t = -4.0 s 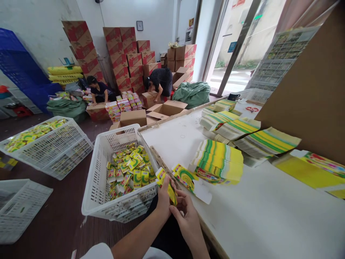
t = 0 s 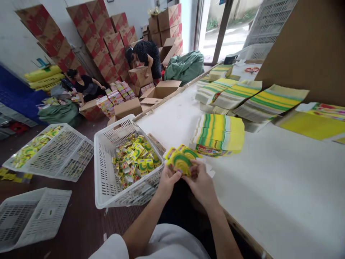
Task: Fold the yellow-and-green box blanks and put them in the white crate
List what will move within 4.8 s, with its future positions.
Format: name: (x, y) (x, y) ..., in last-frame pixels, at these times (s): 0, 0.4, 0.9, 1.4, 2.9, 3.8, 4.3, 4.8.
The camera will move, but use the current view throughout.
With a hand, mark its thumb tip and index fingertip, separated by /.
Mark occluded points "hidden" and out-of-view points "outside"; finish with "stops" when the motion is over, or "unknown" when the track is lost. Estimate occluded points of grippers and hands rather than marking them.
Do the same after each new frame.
yellow-and-green box blank: (180, 162) (171, 172) (192, 166) (194, 181) (175, 177) (183, 176) (168, 168) hidden
left hand: (179, 170)/(177, 160) (167, 163)/(172, 165) (183, 175)/(173, 156) (196, 195)/(193, 168) (164, 160)/(168, 162) (170, 160)/(172, 161) (154, 155)/(156, 155) (165, 157)/(155, 148)
right hand: (184, 173)/(190, 162) (173, 185)/(176, 173) (205, 177)/(198, 171) (201, 180)/(205, 163) (183, 189)/(177, 177) (190, 183)/(196, 165) (200, 179)/(201, 167) (195, 166)/(194, 159)

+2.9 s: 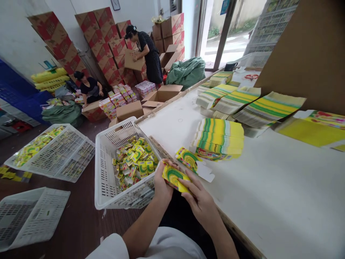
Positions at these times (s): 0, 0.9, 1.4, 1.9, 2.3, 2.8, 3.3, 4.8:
yellow-and-green box blank: (176, 178) (183, 177) (167, 168) hidden hidden hidden hidden hidden
yellow-and-green box blank: (188, 159) (188, 159) (188, 159) (191, 157) (167, 169) (179, 177) (182, 180) (163, 185)
left hand: (165, 161)/(168, 163) (170, 162)/(172, 163) (155, 156)/(157, 156) (166, 159)/(156, 150) (169, 164)/(174, 164) (175, 167)/(177, 165) (194, 197)/(191, 169) (158, 168)/(163, 160)
right hand: (182, 190)/(178, 178) (190, 184)/(196, 168) (199, 181)/(201, 169) (195, 168)/(195, 162) (176, 184)/(181, 175) (189, 184)/(190, 182) (196, 191)/(192, 187) unknown

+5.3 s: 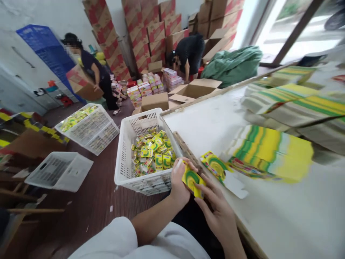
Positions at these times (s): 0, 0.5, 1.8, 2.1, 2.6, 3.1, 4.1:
yellow-and-green box blank: (193, 181) (186, 170) hidden hidden hidden hidden hidden
yellow-and-green box blank: (216, 166) (216, 166) (215, 161) (213, 157) (184, 163) (188, 167) (207, 184)
left hand: (185, 162)/(188, 164) (179, 156)/(182, 156) (171, 147)/(162, 142) (188, 159)/(183, 152) (189, 161)/(191, 160) unknown
right hand: (196, 196)/(194, 184) (190, 186)/(189, 170) (221, 175)/(222, 167) (214, 171)/(225, 166) (179, 185)/(186, 176) (192, 178)/(191, 174) unknown

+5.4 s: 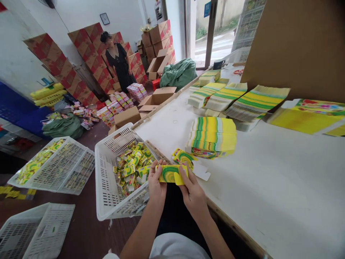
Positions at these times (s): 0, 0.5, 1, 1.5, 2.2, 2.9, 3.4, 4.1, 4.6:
yellow-and-green box blank: (184, 158) (184, 158) (184, 158) (186, 159) (158, 174) (165, 174) (178, 169) (182, 190) (183, 188)
left hand: (161, 165)/(156, 163) (160, 166)/(158, 167) (163, 169)/(161, 170) (138, 161)/(128, 159) (160, 173)/(163, 166) (165, 176)/(164, 167) (167, 184)/(160, 167) (191, 202)/(186, 174) (188, 199)/(184, 177)
right hand: (181, 181)/(179, 166) (177, 183)/(174, 173) (175, 185)/(175, 175) (196, 169)/(195, 161) (166, 187)/(172, 173) (171, 184)/(170, 176) (192, 179)/(186, 174) (186, 181)/(183, 170) (186, 181)/(183, 170)

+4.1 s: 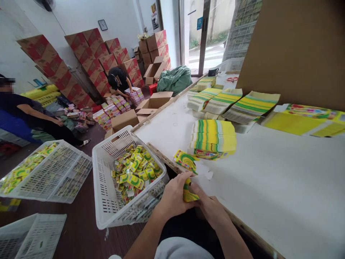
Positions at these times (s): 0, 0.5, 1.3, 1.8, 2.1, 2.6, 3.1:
yellow-and-green box blank: (189, 191) (190, 189) (171, 179) (167, 182) (156, 177) hidden hidden
left hand: (199, 203)/(193, 174) (195, 201)/(190, 179) (166, 174)/(160, 166) (161, 172)/(160, 168) (141, 165)/(145, 163) (151, 168)/(151, 166) (169, 172)/(167, 168)
right hand: (192, 182)/(188, 171) (193, 182)/(188, 171) (180, 188)/(182, 172) (172, 195)/(170, 186) (173, 190)/(178, 176) (198, 172)/(195, 165) (192, 174)/(196, 169)

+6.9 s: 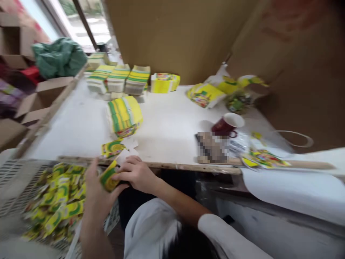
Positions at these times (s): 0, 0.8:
yellow-and-green box blank: (112, 174) (119, 177)
right hand: (120, 175)/(112, 177) (120, 164)/(111, 160)

